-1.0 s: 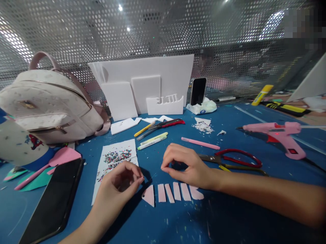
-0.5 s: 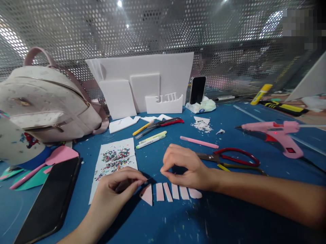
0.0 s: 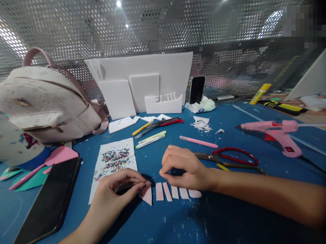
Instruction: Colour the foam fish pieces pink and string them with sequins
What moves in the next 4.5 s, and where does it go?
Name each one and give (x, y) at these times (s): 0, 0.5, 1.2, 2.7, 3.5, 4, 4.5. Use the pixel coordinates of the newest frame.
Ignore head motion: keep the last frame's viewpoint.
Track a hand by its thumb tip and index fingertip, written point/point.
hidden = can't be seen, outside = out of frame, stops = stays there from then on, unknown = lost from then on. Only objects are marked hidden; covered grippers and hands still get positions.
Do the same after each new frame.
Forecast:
clear thread with pink beads: (157, 176) (156, 176) (156, 177) (156, 176) (156, 176) (156, 177) (152, 186)
left hand: (143, 182)/(144, 186) (143, 183)/(144, 186) (143, 182)/(144, 186) (143, 182)/(144, 187) (142, 182)/(144, 187) (140, 181)/(143, 186) (149, 186)/(149, 193)
right hand: (163, 172)/(166, 178) (162, 173)/(165, 178) (163, 172)/(164, 178) (162, 172)/(164, 176) (162, 169)/(165, 175) (162, 172)/(164, 178) (155, 188)/(155, 183)

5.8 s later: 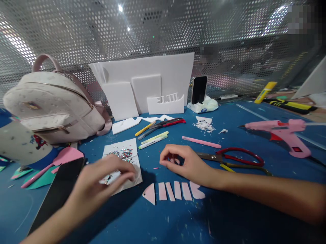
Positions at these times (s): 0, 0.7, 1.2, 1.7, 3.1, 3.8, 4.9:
clear thread with pink beads: (156, 168) (156, 169) (156, 169) (156, 168) (158, 167) (159, 172) (157, 178)
left hand: (131, 173)/(134, 175) (104, 178)/(103, 182) (101, 178)/(101, 183) (104, 167)/(102, 170) (149, 177)/(160, 181) (143, 172)/(136, 193) (149, 175)/(147, 189)
right hand: (161, 163)/(162, 167) (160, 164)/(162, 167) (160, 164)/(161, 167) (160, 164)/(162, 168) (160, 170)/(161, 172) (163, 170)/(164, 174) (164, 177)/(166, 178)

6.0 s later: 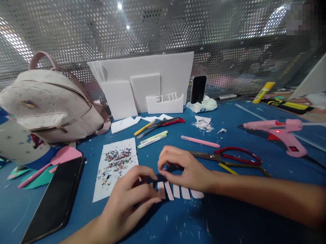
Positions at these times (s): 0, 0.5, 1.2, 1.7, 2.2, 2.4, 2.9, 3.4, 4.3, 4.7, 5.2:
clear thread with pink beads: (156, 174) (151, 164) (154, 169) (156, 172) (156, 172) (156, 172) (156, 172) (156, 172) (166, 172) (164, 173) (163, 172)
left hand: (156, 194)/(158, 200) (158, 206)/(169, 209) (156, 194)/(162, 202) (116, 146)/(117, 147) (119, 154)/(120, 155) (120, 155)/(121, 156) (117, 152)/(116, 154) (117, 150)/(122, 150) (142, 166)/(140, 169) (146, 171)/(145, 177) (145, 171)/(144, 176)
right hand: (161, 171)/(161, 173) (164, 164)/(158, 162) (158, 176)/(159, 177) (159, 164)/(161, 168) (160, 165)/(161, 169) (160, 165)/(161, 169) (160, 165)/(161, 169) (160, 166)/(161, 169) (164, 164)/(166, 168) (166, 168)/(167, 172) (165, 167)/(168, 171)

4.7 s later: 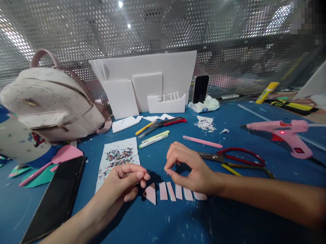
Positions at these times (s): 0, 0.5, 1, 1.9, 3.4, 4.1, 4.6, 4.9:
left hand: (148, 172)/(147, 177) (147, 171)/(146, 176) (147, 171)/(145, 178) (125, 157)/(126, 160) (122, 155)/(123, 158) (119, 152)/(119, 154) stops

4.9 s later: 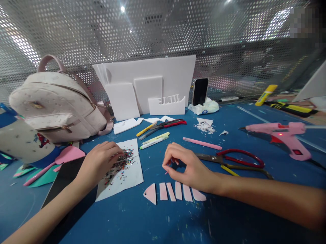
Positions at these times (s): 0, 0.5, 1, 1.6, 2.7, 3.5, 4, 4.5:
left hand: (120, 153)/(122, 156) (122, 154)/(123, 156) (121, 151)/(121, 154) (128, 163)/(128, 167) (144, 173)/(140, 169) (119, 152)/(117, 154) (115, 158)/(116, 160) (113, 159)/(114, 162)

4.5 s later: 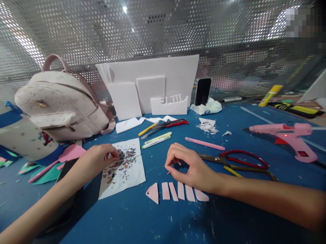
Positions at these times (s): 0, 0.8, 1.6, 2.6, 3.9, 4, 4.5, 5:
left hand: (116, 158)/(117, 161) (117, 158)/(118, 161) (112, 159)/(116, 158) (143, 174)/(144, 172) (143, 173)/(144, 172) (143, 173)/(144, 172) (143, 173)/(145, 173) (143, 174)/(147, 177)

